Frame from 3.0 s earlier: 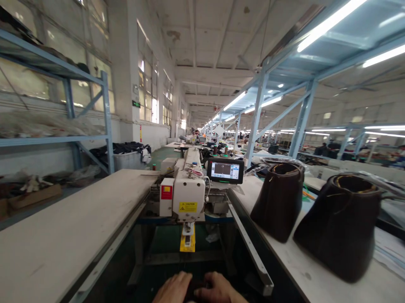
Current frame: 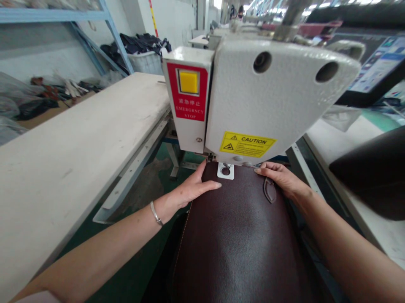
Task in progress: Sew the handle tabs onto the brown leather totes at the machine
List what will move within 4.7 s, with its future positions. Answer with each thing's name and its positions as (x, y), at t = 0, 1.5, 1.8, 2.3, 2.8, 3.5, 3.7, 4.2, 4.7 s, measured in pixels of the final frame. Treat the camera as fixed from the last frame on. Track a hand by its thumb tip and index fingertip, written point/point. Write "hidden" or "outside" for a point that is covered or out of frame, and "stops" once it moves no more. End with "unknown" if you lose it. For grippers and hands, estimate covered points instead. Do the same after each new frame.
brown leather tote: (239, 237) (239, 238) (240, 237) (239, 238) (240, 240) (238, 235) (238, 235) (239, 239) (243, 250)
right hand: (256, 170)/(266, 175) (255, 170)/(264, 175) (255, 170)/(264, 175) (255, 171)/(264, 175) (255, 171)/(264, 175) (255, 173)/(266, 176) (255, 171)/(266, 176) (254, 171)/(263, 176) (240, 174)/(242, 173)

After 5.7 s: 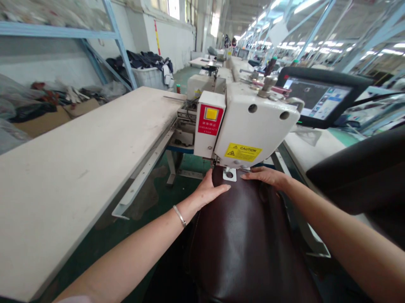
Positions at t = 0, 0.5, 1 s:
brown leather tote: (247, 237) (233, 212) (232, 194)
left hand: (229, 187)/(220, 171) (224, 182)/(215, 171) (222, 189)/(217, 184)

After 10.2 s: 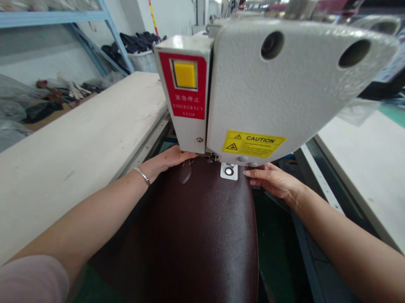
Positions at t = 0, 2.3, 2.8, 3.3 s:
right hand: (245, 174)/(242, 160) (239, 172)/(239, 162) (243, 171)/(242, 160) (237, 170)/(237, 159)

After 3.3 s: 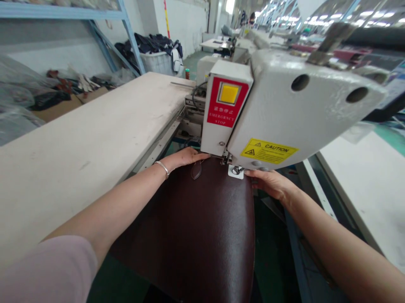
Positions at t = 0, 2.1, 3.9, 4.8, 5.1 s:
brown leather tote: (196, 231) outside (246, 238) (247, 240) (247, 242)
left hand: (207, 159)/(203, 161) (266, 271)/(250, 251) (223, 172)/(226, 158) (234, 185)/(229, 159) (235, 186)/(229, 161)
right hand: (245, 173)/(244, 164) (224, 226)/(232, 229) (263, 173)/(274, 180) (263, 176)/(272, 186) (262, 175)/(274, 186)

